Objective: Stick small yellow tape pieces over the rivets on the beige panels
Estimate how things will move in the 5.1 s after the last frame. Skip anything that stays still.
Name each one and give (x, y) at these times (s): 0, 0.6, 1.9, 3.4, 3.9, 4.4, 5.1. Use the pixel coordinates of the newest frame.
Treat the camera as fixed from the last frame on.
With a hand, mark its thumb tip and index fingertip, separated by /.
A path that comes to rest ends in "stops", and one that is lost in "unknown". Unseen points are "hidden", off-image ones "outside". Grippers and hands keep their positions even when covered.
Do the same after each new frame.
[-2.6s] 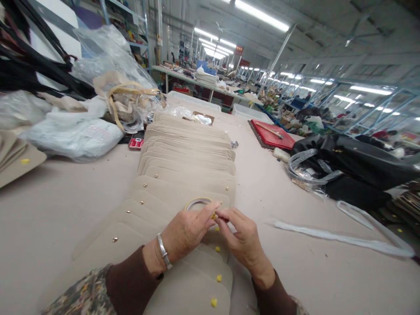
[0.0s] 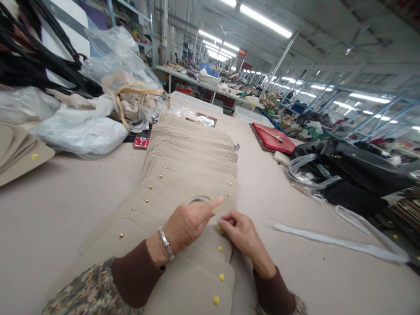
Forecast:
yellow tape roll: (199, 208) (209, 215) (198, 203) stops
beige riveted panel: (171, 284) (171, 284) (171, 284) (171, 284) (171, 284) outside outside
left hand: (212, 214)/(222, 200) (224, 227)/(230, 212) (206, 213)/(209, 216) (207, 213)/(209, 215) stops
right hand: (223, 220)/(224, 223) (230, 225)/(222, 228) (226, 216)/(227, 211) (226, 238)/(219, 234) (223, 248)/(218, 249) (221, 275)/(219, 282) (219, 299)/(215, 306)

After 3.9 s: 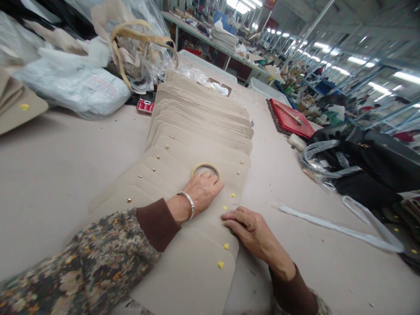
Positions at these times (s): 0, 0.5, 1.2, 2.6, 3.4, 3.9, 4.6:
yellow tape roll: (205, 176) (207, 176) (207, 177) (204, 155) (223, 179) (220, 181) (210, 174)
small yellow tape piece: hidden hidden hidden hidden (264, 177) (254, 182) (244, 181)
beige riveted panel: (180, 254) (170, 275) (167, 274) hidden hidden hidden hidden
beige riveted panel: hidden hidden (206, 161) (203, 166) (195, 170) stops
left hand: (219, 189)/(217, 190) (219, 188)/(217, 189) (218, 188)/(218, 188) (216, 166)/(216, 167) (232, 189)/(242, 175) (230, 190)/(230, 195) (223, 187)/(222, 193)
right hand: (230, 223)/(225, 223) (226, 245)/(224, 250) (224, 265)/(218, 269) (241, 202)/(239, 195) (243, 193)/(240, 185) (242, 193)/(235, 197) (239, 185)/(236, 190)

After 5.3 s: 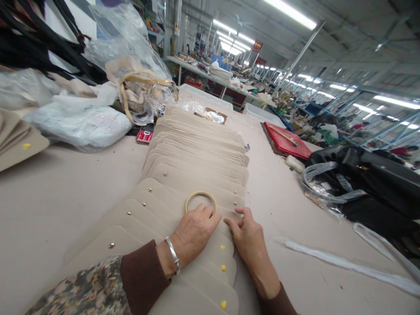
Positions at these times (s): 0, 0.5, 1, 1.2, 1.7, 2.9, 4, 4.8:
yellow tape roll: (201, 207) (200, 205) (197, 196) (198, 199) (211, 217) (206, 211) (205, 209) (213, 216)
small yellow tape piece: (226, 220) (225, 219) (229, 231) (229, 231) hidden hidden hidden hidden
small yellow tape piece: hidden hidden hidden hidden (223, 224) (231, 231) (226, 223) hidden
beige riveted panel: (199, 188) (199, 188) (199, 188) (199, 189) (191, 210) (191, 210) (191, 210) hidden
beige riveted panel: hidden hidden hidden hidden (199, 189) (199, 189) (199, 189) (192, 206)
left hand: (212, 221)/(213, 225) (211, 216)/(213, 220) (208, 207)/(209, 210) (209, 212)/(210, 215) (221, 231)/(234, 214) (215, 228)/(215, 231) (214, 225)/(214, 229) (223, 227)/(232, 220)
right hand: (230, 218)/(232, 213) (228, 219)/(225, 221) (238, 224)/(229, 214) (242, 221)/(235, 209) (231, 233)/(226, 226) (233, 230)/(233, 237) (230, 224)/(231, 230) (231, 232)/(232, 239)

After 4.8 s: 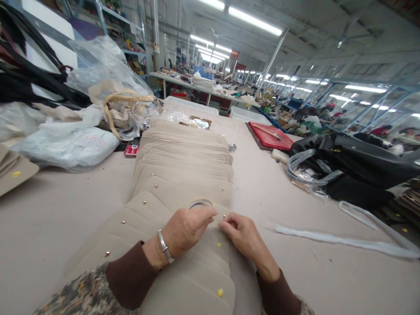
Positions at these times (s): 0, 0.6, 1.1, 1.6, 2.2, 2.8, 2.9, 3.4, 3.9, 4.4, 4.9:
yellow tape roll: (201, 212) (203, 214) (205, 213) (197, 208) (197, 209) (182, 197) (184, 201) (195, 209) stops
small yellow tape piece: hidden (217, 219) (227, 216) (223, 217) (222, 217) hidden hidden hidden hidden hidden hidden
small yellow tape piece: hidden hidden hidden hidden hidden hidden hidden (208, 215) (213, 216) (218, 217) (215, 218)
beige riveted panel: (188, 194) (188, 194) (188, 194) (188, 194) (188, 194) (181, 210) stops
left hand: (210, 220)/(218, 212) (213, 224)/(218, 220) (216, 224)/(216, 230) (207, 221)/(208, 225) (206, 222)/(209, 225) (189, 208)/(193, 212) (192, 214)/(195, 218) (207, 221)/(215, 207) (208, 220)/(208, 228) (202, 217)/(204, 221) (201, 220)/(204, 223)
right hand: (221, 225)/(223, 232) (223, 224)/(217, 227) (227, 216)/(228, 221) (223, 216)/(223, 222) (225, 216)/(223, 221) (224, 222)/(222, 228) (223, 228)/(223, 235) (216, 222)/(209, 222) (217, 218)/(214, 221) (220, 214)/(220, 219) (218, 218)/(216, 219)

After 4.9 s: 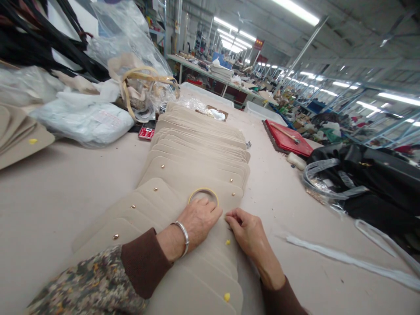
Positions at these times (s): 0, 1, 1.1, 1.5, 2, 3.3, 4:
yellow tape roll: (203, 203) (209, 200) (211, 203) (212, 208) (210, 205) (202, 200) (188, 184)
small yellow tape piece: (226, 217) (226, 232) (226, 234) (226, 234) hidden hidden hidden
beige riveted panel: (198, 184) (193, 198) (192, 198) (192, 198) (192, 198) (192, 198) hidden
beige riveted panel: hidden hidden hidden hidden (197, 181) (197, 181) (189, 196)
left hand: (212, 217)/(214, 221) (219, 213)/(219, 217) (220, 214)/(226, 212) (227, 222)/(232, 208) (223, 222)/(218, 229) (212, 215)/(212, 219) (195, 196)/(200, 200)
right hand: (229, 217)/(227, 218) (224, 230)/(229, 241) (228, 222)/(227, 229) (232, 221)/(226, 219) (232, 221)/(229, 225) (234, 209)/(230, 211) (226, 214)/(227, 224)

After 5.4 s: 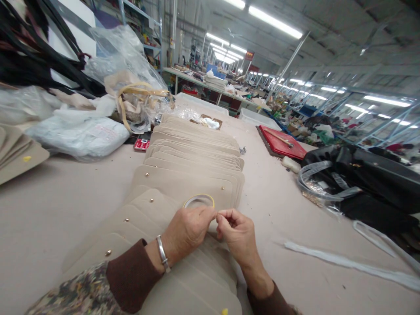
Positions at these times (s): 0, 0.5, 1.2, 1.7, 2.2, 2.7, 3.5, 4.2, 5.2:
small yellow tape piece: (217, 214) (221, 213) (219, 216) (217, 212) (218, 233) hidden hidden hidden hidden
small yellow tape piece: hidden hidden hidden hidden hidden (215, 217) (227, 212) (222, 215) (219, 232)
beige riveted panel: (184, 183) (184, 183) (184, 183) (184, 183) (186, 194) (186, 196) (186, 196) (186, 196) hidden
left hand: (211, 217)/(211, 226) (207, 216)/(207, 220) (207, 217)/(207, 221) (206, 217)/(207, 222) (212, 219)/(217, 217) (217, 222)/(222, 210) (208, 220)/(208, 223) (205, 223)/(207, 227) (212, 220)/(220, 220)
right hand: (217, 216)/(215, 220) (223, 212)/(221, 216) (223, 216)/(225, 218) (219, 213)/(218, 217) (221, 218)/(223, 223) (222, 222)/(216, 224) (228, 212)/(228, 216) (223, 216)/(223, 214) (221, 223)/(220, 227)

